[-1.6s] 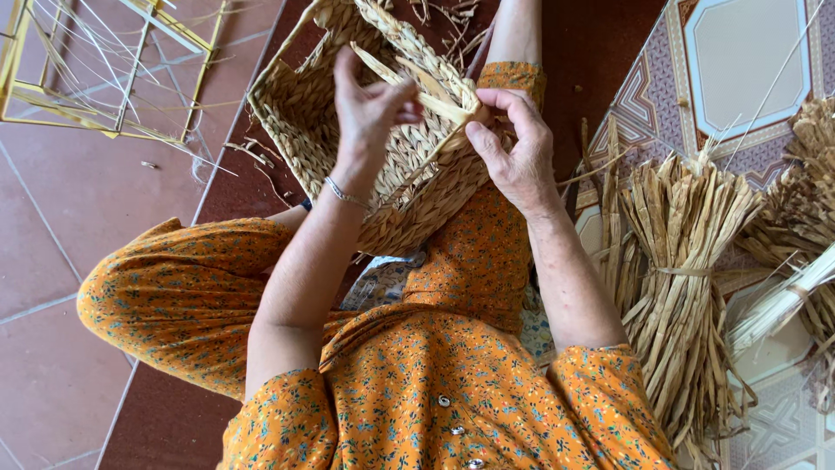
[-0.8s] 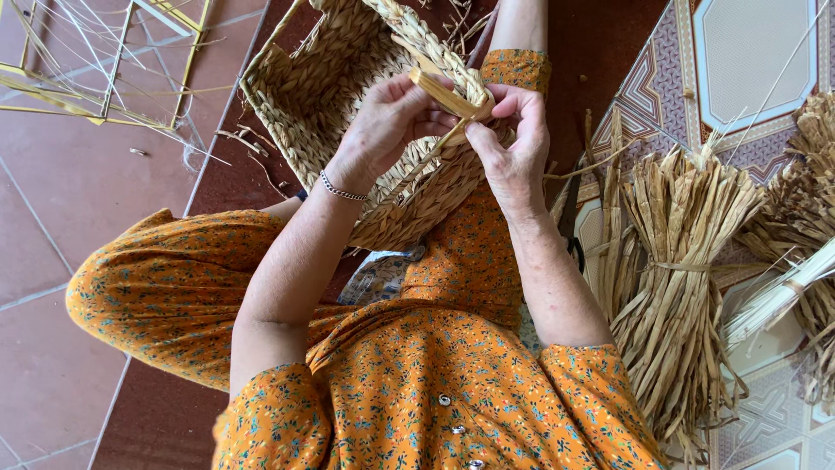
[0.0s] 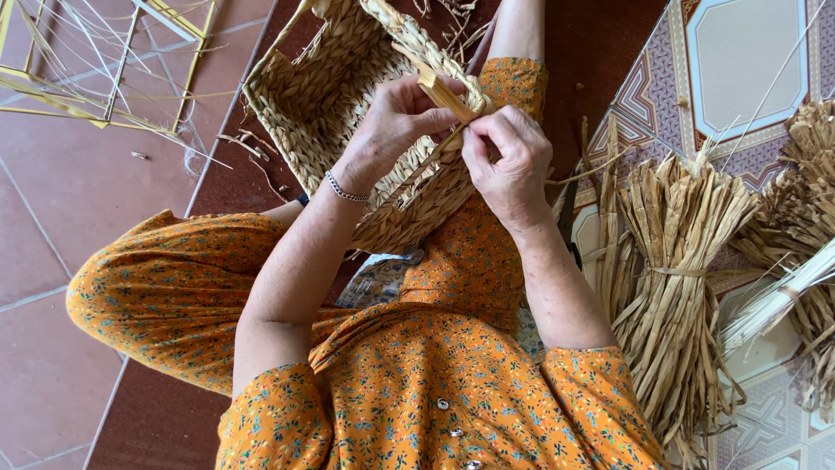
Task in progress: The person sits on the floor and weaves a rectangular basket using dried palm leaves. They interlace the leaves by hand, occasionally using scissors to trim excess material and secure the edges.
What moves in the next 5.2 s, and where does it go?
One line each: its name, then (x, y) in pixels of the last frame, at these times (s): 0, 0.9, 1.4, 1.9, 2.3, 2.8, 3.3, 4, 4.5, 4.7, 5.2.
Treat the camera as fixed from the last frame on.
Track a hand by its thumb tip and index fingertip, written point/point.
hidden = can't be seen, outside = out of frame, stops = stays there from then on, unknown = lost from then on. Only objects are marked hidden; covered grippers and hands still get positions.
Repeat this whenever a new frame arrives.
short dried leaf strip: (446, 99) (485, 178) (459, 192) (458, 190) (413, 105) (433, 119) (431, 113) (446, 118) (453, 129) (453, 133) (461, 181)
left hand: (452, 116)/(459, 90) (454, 129)/(466, 113) (450, 146)/(449, 112) (458, 148)/(458, 120) (437, 108)/(439, 118) (408, 116)/(407, 111) (428, 124)/(430, 107) (451, 138)/(451, 98) (446, 156)/(441, 137) (446, 157)/(434, 130) (447, 159)/(450, 119)
right hand: (467, 127)/(476, 132) (503, 217)/(508, 203) (460, 190)/(464, 210) (467, 191)/(467, 205) (475, 118)/(480, 85) (464, 147)/(489, 82) (460, 149)/(502, 104) (463, 154)/(473, 151) (462, 140)/(472, 146) (471, 146)/(479, 155) (477, 226)/(482, 223)

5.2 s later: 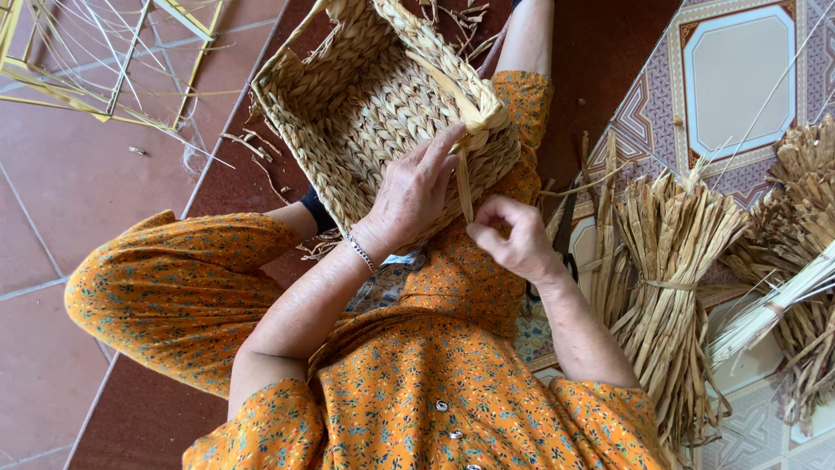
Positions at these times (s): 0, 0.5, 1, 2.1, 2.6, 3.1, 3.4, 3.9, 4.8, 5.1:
short dried leaf strip: (465, 185) (473, 172) (458, 187) (443, 131) (450, 133) (463, 149) (461, 176) (445, 174) (441, 136) (452, 145)
left hand: (455, 162)/(461, 123) (439, 171)/(460, 127) (457, 163)/(456, 139) (429, 121)/(435, 114) (453, 136)/(456, 125) (443, 173)/(442, 119) (442, 172)/(454, 127) (452, 174)/(454, 137) (438, 143)/(433, 105) (446, 163)/(445, 146)
right hand: (478, 229)/(483, 226) (485, 201)/(487, 221) (482, 205)/(471, 223) (467, 154)/(507, 104) (460, 154)/(477, 149) (482, 167)/(487, 170) (472, 208)/(478, 207) (432, 213)/(444, 218) (458, 139)/(502, 92) (489, 140)/(519, 108)

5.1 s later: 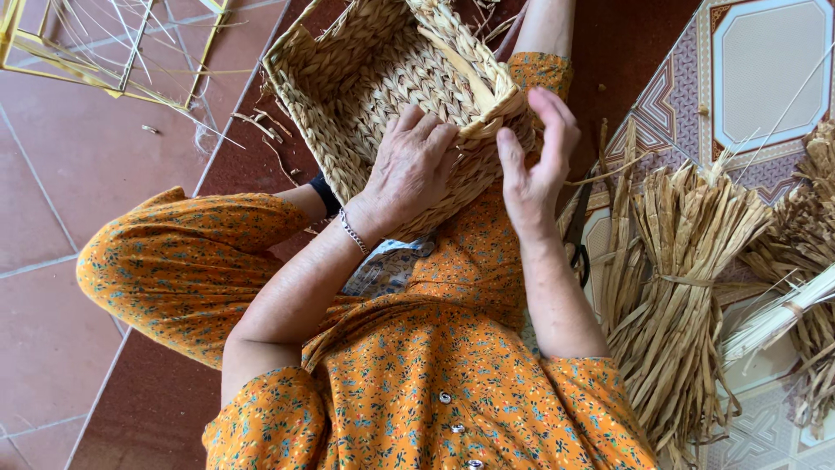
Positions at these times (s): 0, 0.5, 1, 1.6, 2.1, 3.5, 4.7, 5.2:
short dried leaf strip: (462, 136) (471, 161) (473, 151) (474, 133) (478, 137) (493, 134) hidden hidden
long dried leaf strip: (461, 68) (461, 68) (461, 68) (461, 68) (461, 68) (461, 68) (449, 72) (387, 67)
left hand: (455, 155)/(455, 136) (454, 144)/(455, 139) (454, 143)/(468, 137) (464, 133)/(477, 125) (473, 136)/(479, 133) (487, 118)/(489, 121) (473, 95)/(476, 120) (470, 114)/(475, 93)
right hand: (502, 132)/(534, 97) (472, 165)/(474, 154) (490, 143)/(493, 136) (489, 133)/(527, 100) (483, 141)/(522, 104) (489, 146)/(515, 103) (515, 138)/(527, 123) (564, 157)/(574, 143)

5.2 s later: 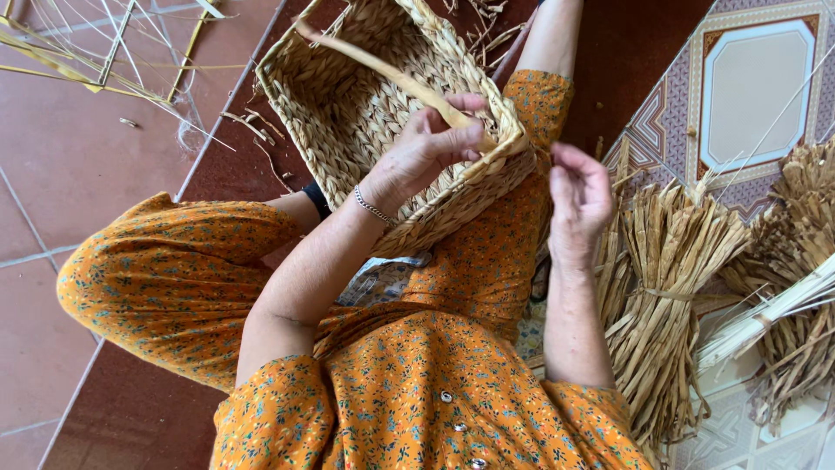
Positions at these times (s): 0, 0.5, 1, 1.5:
rectangular woven basket: (391, 120) (389, 121) (385, 114) (396, 139)
long dried leaf strip: (398, 80) (385, 71) (367, 88) (381, 109)
black-handled scissors: (543, 268) (562, 248) (588, 238) (587, 173)
left hand: (472, 129)/(476, 108) (471, 119)/(479, 117) (453, 113)/(465, 125) (451, 124)/(463, 122)
right hand: (556, 173)/(565, 160) (543, 294)/(556, 287) (588, 260)/(617, 238) (696, 231)/(680, 137)

